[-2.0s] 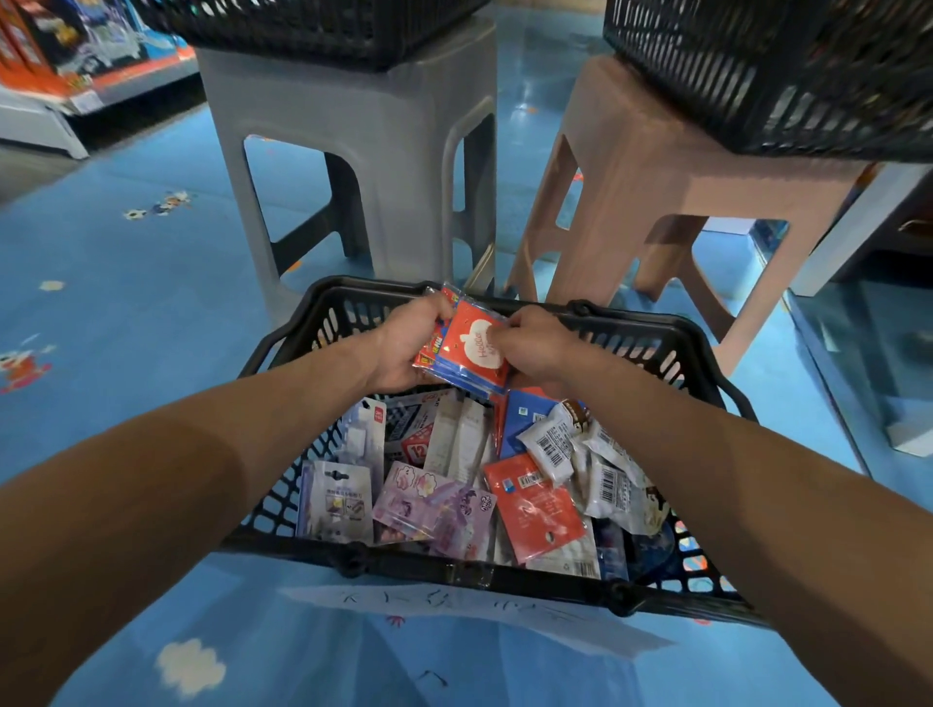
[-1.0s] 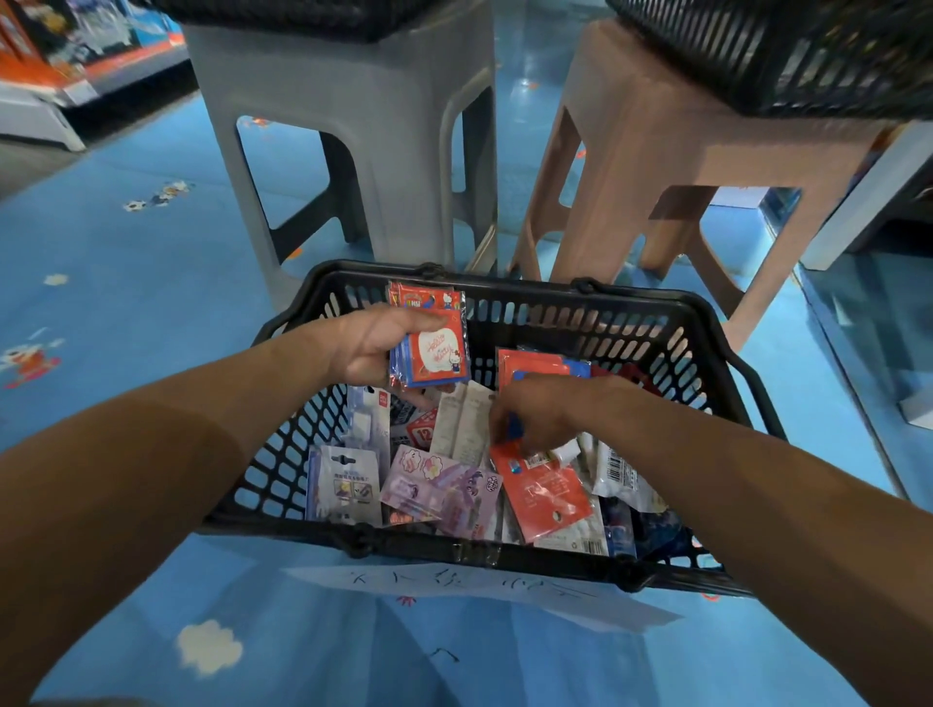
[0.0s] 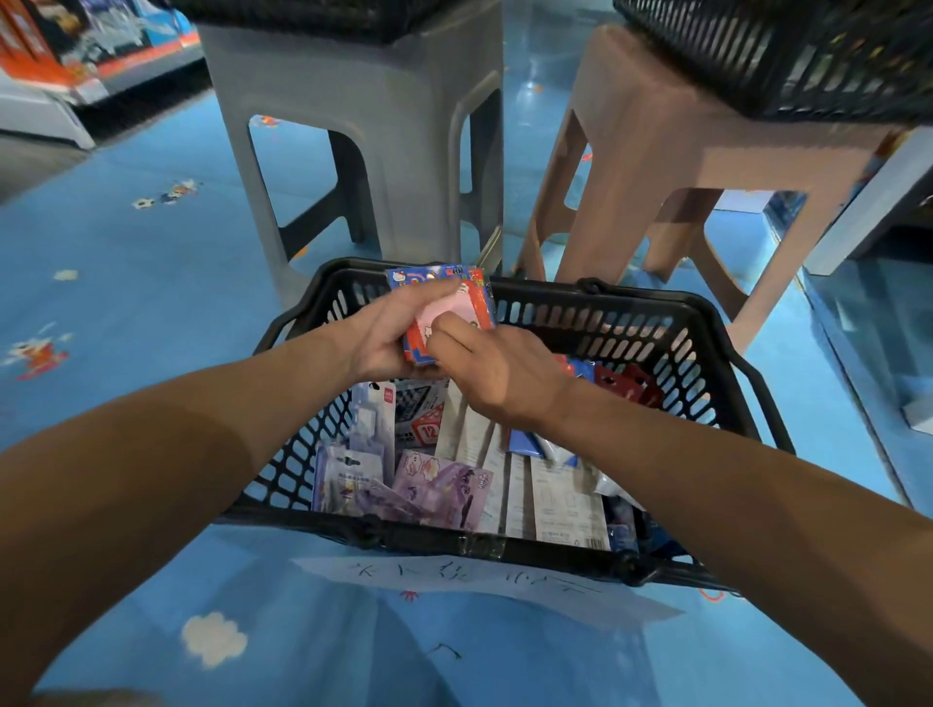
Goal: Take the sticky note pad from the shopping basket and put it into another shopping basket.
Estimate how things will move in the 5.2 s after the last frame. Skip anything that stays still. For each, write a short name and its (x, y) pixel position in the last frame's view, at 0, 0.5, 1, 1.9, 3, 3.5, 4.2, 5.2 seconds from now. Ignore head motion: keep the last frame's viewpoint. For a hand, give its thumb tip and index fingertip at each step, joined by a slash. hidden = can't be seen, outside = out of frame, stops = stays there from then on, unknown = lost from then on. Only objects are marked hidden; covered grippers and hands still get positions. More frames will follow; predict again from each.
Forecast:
stack of red and blue sticky note pads: (443, 312) (434, 345) (434, 344) (445, 320) (448, 355) (448, 340) (435, 331) (442, 338)
left hand: (456, 286)/(468, 316) (450, 348)/(450, 334) (450, 344)/(448, 333) (459, 299)/(471, 326) (463, 355)/(462, 346) (469, 338)/(466, 329) (454, 323)/(447, 320) (470, 329)/(469, 337)
right hand: (458, 363)/(445, 354) (510, 401)/(505, 373) (516, 407)/(519, 396) (417, 385)/(430, 352) (531, 407)/(507, 375) (529, 313)/(551, 315) (515, 342)/(499, 334) (467, 358)/(460, 336)

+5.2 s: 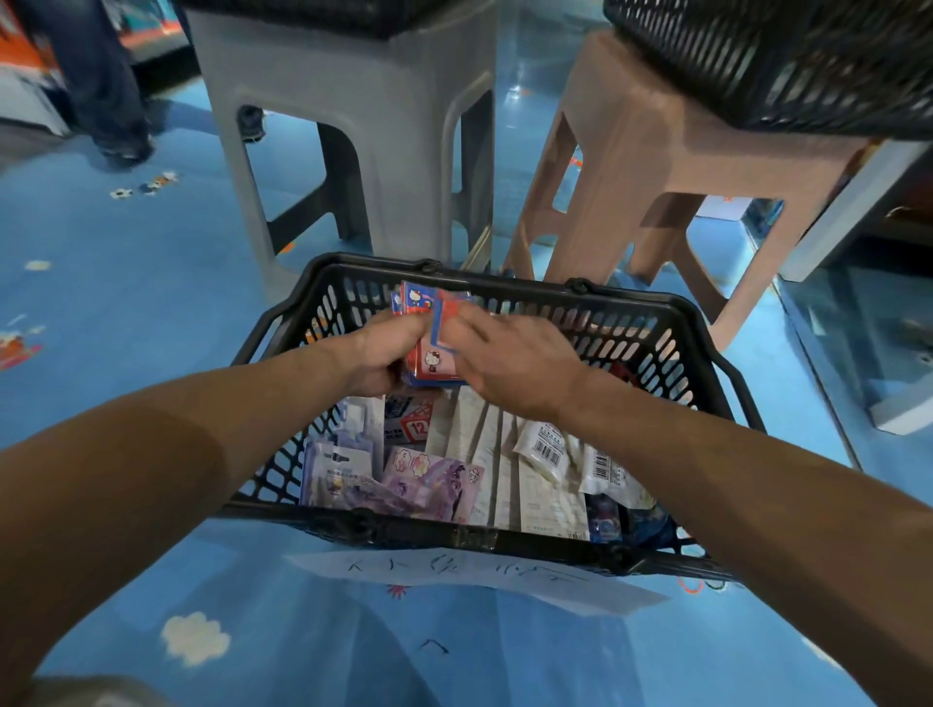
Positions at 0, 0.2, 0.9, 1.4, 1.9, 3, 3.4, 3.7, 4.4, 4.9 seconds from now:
stack of red and blue sticky note pads: (433, 334) (439, 311) (449, 308) (483, 335) (486, 335) (483, 308) (476, 292) (483, 259) outside hidden
left hand: (461, 325)/(460, 334) (439, 289)/(462, 324) (459, 305)/(465, 322) (501, 353)/(497, 335) (489, 379)/(488, 327) (491, 342)/(488, 315) (480, 318)/(480, 307) (485, 278)/(486, 264) outside unknown
right hand: (458, 354)/(451, 331) (464, 364)/(454, 336) (486, 258)/(498, 277) (499, 271)/(478, 303) (506, 271)/(487, 296) (499, 237)/(485, 268) (490, 230)/(470, 259) (483, 257)/(473, 249) outside unknown

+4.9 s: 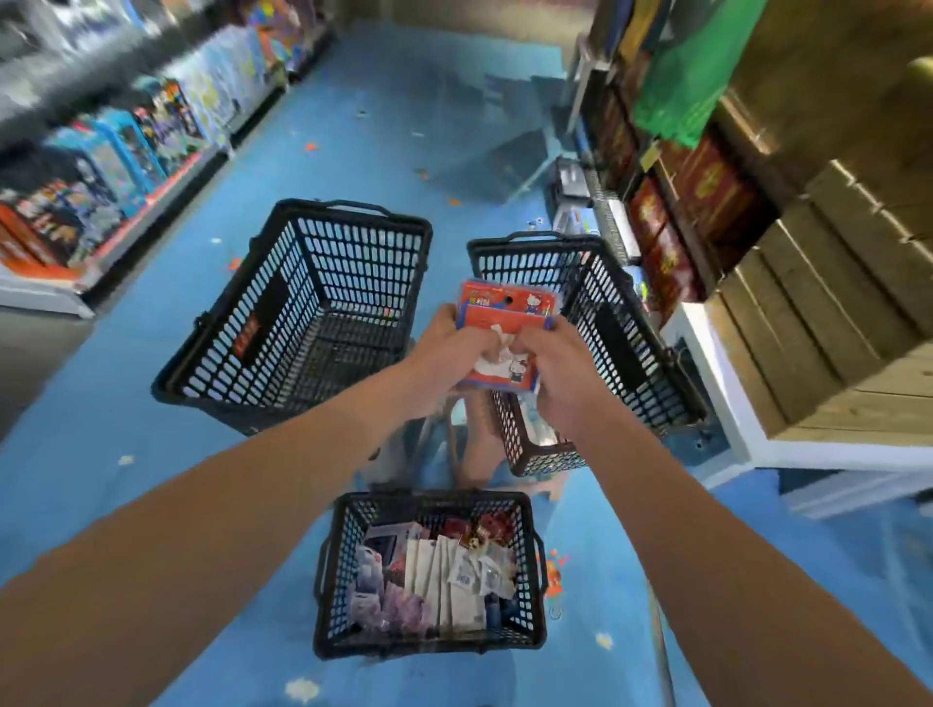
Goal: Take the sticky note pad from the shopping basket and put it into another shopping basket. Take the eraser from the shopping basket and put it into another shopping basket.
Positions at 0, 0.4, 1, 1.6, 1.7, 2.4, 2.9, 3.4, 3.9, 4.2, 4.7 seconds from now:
stack of red and blue sticky note pads: (503, 335) (575, 301) (573, 404) (510, 335) (504, 337) (513, 332) (518, 335) (518, 335) hidden hidden hidden
left hand: (498, 358)/(487, 324) (570, 310)/(559, 298) (570, 403)/(575, 406) (510, 340)/(503, 343) (503, 343)/(496, 344) (521, 337)/(508, 335) (526, 308)/(524, 296) (471, 399)/(474, 407) (434, 566)/(430, 571) (415, 572)/(407, 575) (418, 548)/(411, 547)
right hand: (510, 354)/(506, 330) (586, 308)/(579, 295) (576, 390)/(577, 389) (526, 340)/(521, 340) (522, 343)/(514, 342) (534, 346)/(526, 345) (554, 309)/(547, 302) (490, 384)/(487, 379) (459, 560)/(456, 570) (454, 566)/(450, 573) (443, 552)/(443, 540)

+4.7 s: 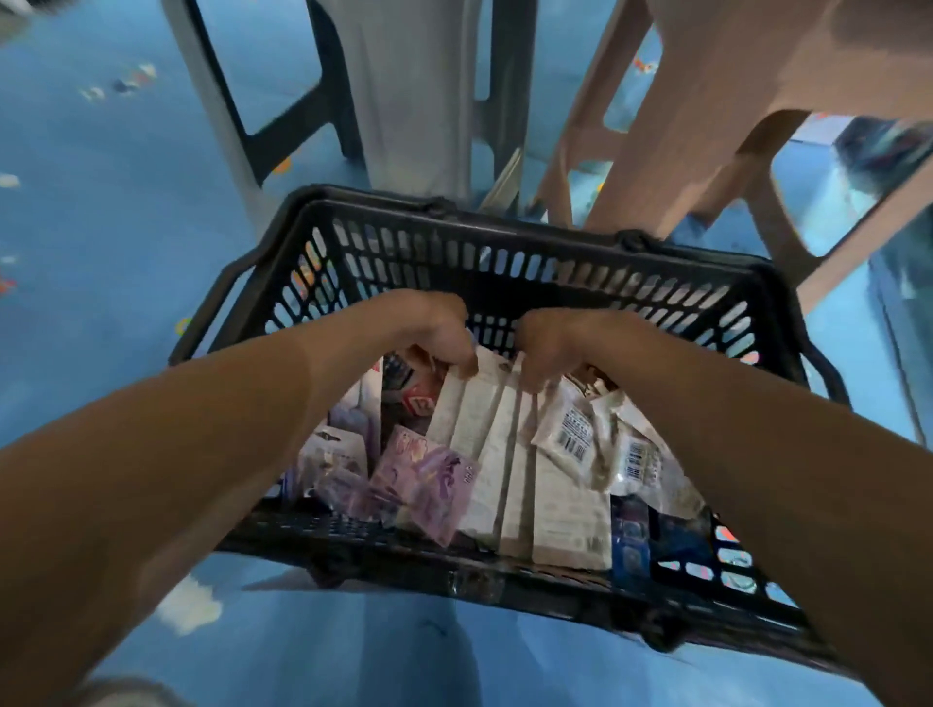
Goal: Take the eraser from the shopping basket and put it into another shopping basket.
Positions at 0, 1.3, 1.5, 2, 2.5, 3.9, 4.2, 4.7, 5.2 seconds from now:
bunch of yellow erasers in small packets: (605, 445) (605, 445) (605, 445) (625, 450) (620, 425) (511, 299) (519, 290) (524, 310) (541, 327)
left hand: (472, 369)/(456, 362) (586, 445)/(540, 367) (574, 443)/(542, 327) (583, 442)/(596, 404) (603, 389)/(582, 384) (513, 295)/(510, 274) (515, 276)/(518, 265) (537, 284)/(542, 290) (544, 338)/(545, 309)
right hand: (525, 389)/(526, 370) (579, 437)/(581, 373) (626, 488)/(591, 359) (620, 470)/(617, 391) (637, 422)/(622, 387) (576, 318)/(553, 290) (557, 290)/(539, 298) (539, 312)/(549, 342) (672, 426)/(627, 406)

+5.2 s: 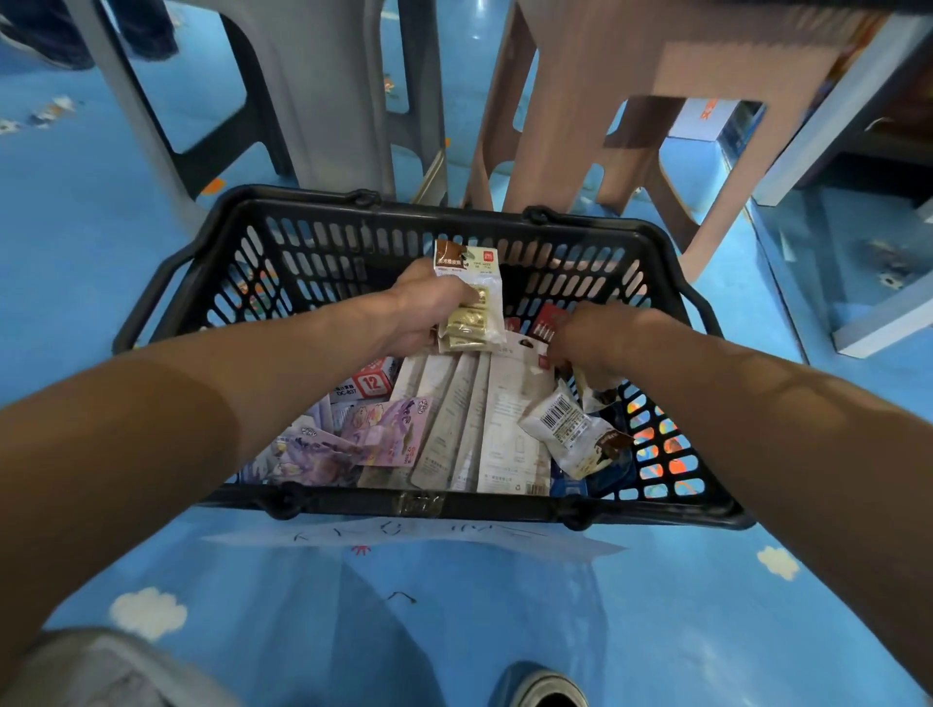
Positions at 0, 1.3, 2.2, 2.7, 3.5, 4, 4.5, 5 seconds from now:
bunch of yellow erasers in small packets: (469, 297) (445, 286) (429, 281) (460, 223) hidden hidden outside outside
left hand: (474, 307)/(473, 284) (468, 279)/(454, 277) (467, 225)/(469, 274) (477, 178)/(476, 203) unknown
right hand: (593, 372)/(556, 363) (542, 416)/(523, 372) (438, 292)/(437, 278) (461, 182)/(432, 190) unknown

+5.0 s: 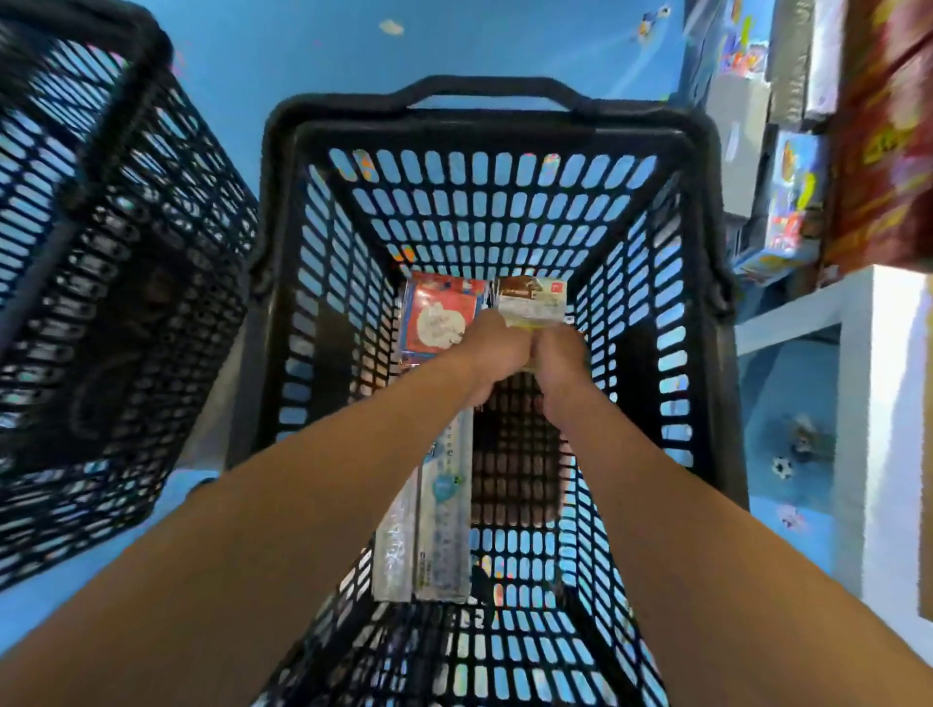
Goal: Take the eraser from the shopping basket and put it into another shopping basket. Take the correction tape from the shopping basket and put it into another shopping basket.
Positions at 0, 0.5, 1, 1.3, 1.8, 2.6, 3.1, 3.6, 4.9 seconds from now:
bunch of long white correction tape packs: (345, 591) (345, 591) (345, 591) (345, 591) (345, 591) (344, 597) (346, 603) (345, 618) (273, 617)
left hand: (523, 348)/(534, 336) (515, 344)/(524, 336) (422, 404)/(425, 393) outside outside (342, 554)/(340, 537) (368, 590)/(371, 551) (366, 600)/(371, 572) (288, 574)/(298, 532)
right hand: (533, 338)/(516, 325) (530, 342)/(532, 329) (440, 420)/(454, 393) outside outside (357, 574)/(359, 534) (361, 579)/(365, 562) (348, 552)/(355, 544) (292, 606)/(293, 580)

